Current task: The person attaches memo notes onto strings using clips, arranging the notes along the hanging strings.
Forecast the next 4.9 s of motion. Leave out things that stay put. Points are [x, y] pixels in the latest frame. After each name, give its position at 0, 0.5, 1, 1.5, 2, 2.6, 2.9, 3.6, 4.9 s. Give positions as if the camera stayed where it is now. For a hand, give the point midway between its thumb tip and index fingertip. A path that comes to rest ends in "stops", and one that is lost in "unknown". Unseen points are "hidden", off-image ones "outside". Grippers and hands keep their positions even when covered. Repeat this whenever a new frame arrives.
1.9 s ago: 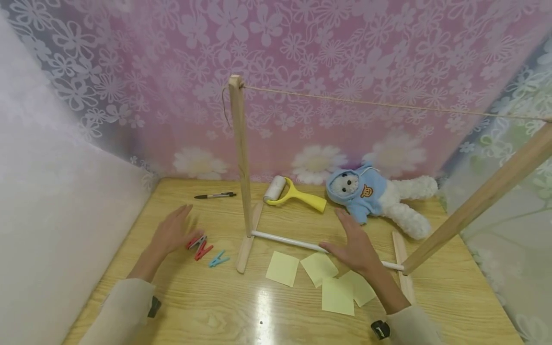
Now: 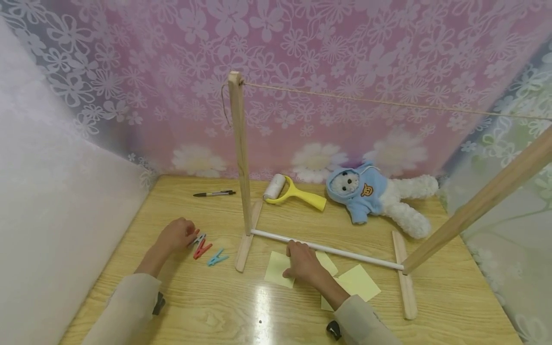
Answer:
red clothespin: [195, 234] [196, 215] [197, 194] [198, 131] [211, 71] [262, 62] [267, 70] [268, 85] [269, 87]
yellow memo note: [279, 268] [282, 274] [285, 261] [283, 222] [281, 171] [272, 131] [273, 119] [271, 118] [266, 120]
left hand: [201, 235] [200, 225] [207, 186] [204, 125] [217, 65] [269, 50] [275, 58] [277, 75] [270, 74]
right hand: [291, 266] [298, 266] [298, 253] [302, 225] [302, 179] [290, 145] [288, 136] [286, 134] [288, 144]

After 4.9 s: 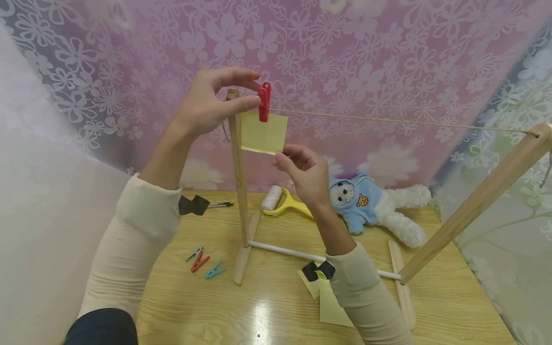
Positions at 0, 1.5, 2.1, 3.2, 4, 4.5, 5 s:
gray clothespin: [196, 253] [196, 253] [197, 252] [197, 254] [197, 251] [196, 241] [198, 199]
yellow memo note: [310, 281] [310, 281] [313, 277] [313, 270] [316, 261] [318, 249] [317, 234]
left hand: [266, 90] [205, 246] [203, 256] [200, 254] [200, 248] [201, 240] [198, 197]
right hand: [284, 155] [332, 274] [331, 281] [326, 267] [330, 260] [332, 252] [332, 241]

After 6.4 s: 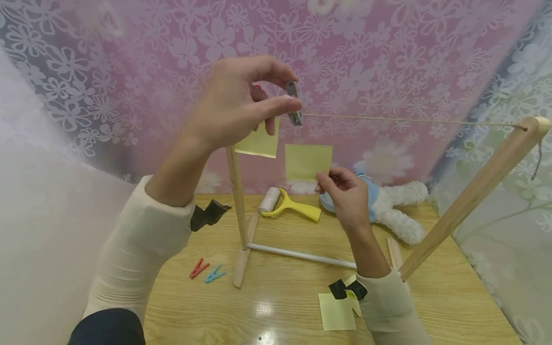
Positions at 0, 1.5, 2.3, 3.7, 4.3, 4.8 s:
gray clothespin: [293, 103] [304, 109] [303, 112] stops
yellow memo note: [308, 164] [305, 139] stops
left hand: [303, 96] [318, 101] [318, 101] [255, 180] [230, 239] [216, 255]
right hand: [325, 176] [320, 154] [319, 157] [332, 201] [334, 268] [333, 306]

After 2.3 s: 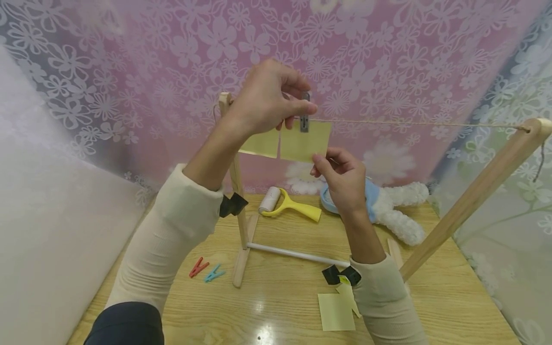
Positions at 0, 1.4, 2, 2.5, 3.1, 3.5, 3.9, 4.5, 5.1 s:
red clothespin: [198, 268] [198, 268] [198, 268] [198, 268] [198, 265] [200, 260] [199, 256] [203, 229] [192, 158]
yellow memo note: [336, 312] [336, 312] [336, 312] [333, 313] [334, 309] [335, 302] [333, 288] [329, 259] [347, 223]
left hand: [320, 101] [256, 180] [230, 239] [216, 254] [209, 265] [209, 263] [209, 258] [217, 229] [205, 152]
right hand: [320, 157] [333, 202] [334, 268] [333, 306] [333, 303] [335, 292] [344, 282] [344, 258] [361, 228]

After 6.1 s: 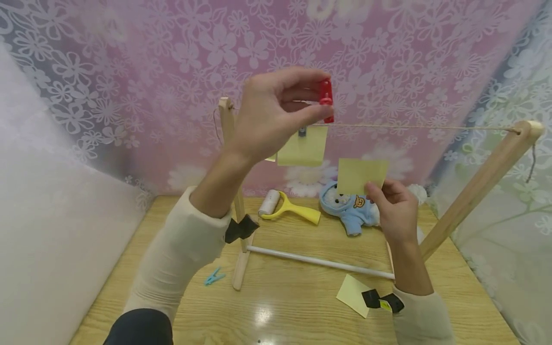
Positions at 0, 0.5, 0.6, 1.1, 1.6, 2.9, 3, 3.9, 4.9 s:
red clothespin: [327, 101] [356, 106] [360, 108] [362, 111] [363, 110] [357, 119] [357, 120] [356, 125] [356, 125]
yellow memo note: [361, 177] [361, 162] [360, 161] [359, 151] [357, 151] [355, 151] [355, 151] [349, 155] [350, 154]
left hand: [334, 94] [367, 101] [370, 102] [376, 103] [375, 101] [369, 111] [370, 109] [359, 101] [239, 238]
right hand: [373, 185] [371, 171] [370, 168] [369, 159] [367, 158] [366, 160] [366, 160] [363, 166] [357, 251]

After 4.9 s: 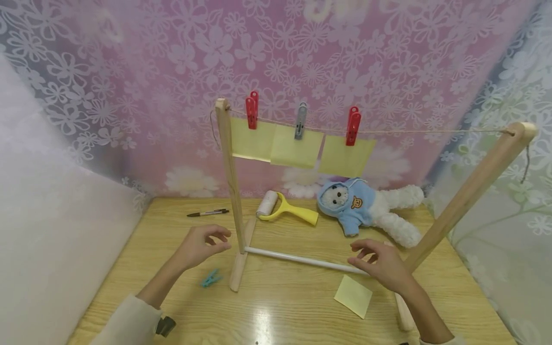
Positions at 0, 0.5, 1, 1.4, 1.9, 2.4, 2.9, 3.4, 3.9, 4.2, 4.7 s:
blue clothespin: [210, 279] [210, 279] [214, 275] [213, 274] [214, 271] [216, 246] [232, 240] [281, 215] [346, 181] [385, 150] [415, 121]
yellow memo note: [353, 296] [353, 296] [350, 295] [349, 296] [347, 300] [352, 284] [362, 260] [371, 227] [390, 200] [398, 186] [403, 167]
left hand: [237, 240] [221, 268] [226, 276] [226, 276] [227, 274] [226, 248] [242, 243] [289, 217] [355, 181] [394, 149] [424, 113]
right hand: [354, 252] [360, 284] [364, 294] [364, 298] [363, 297] [367, 282] [378, 262] [387, 234] [408, 206] [414, 193] [418, 174]

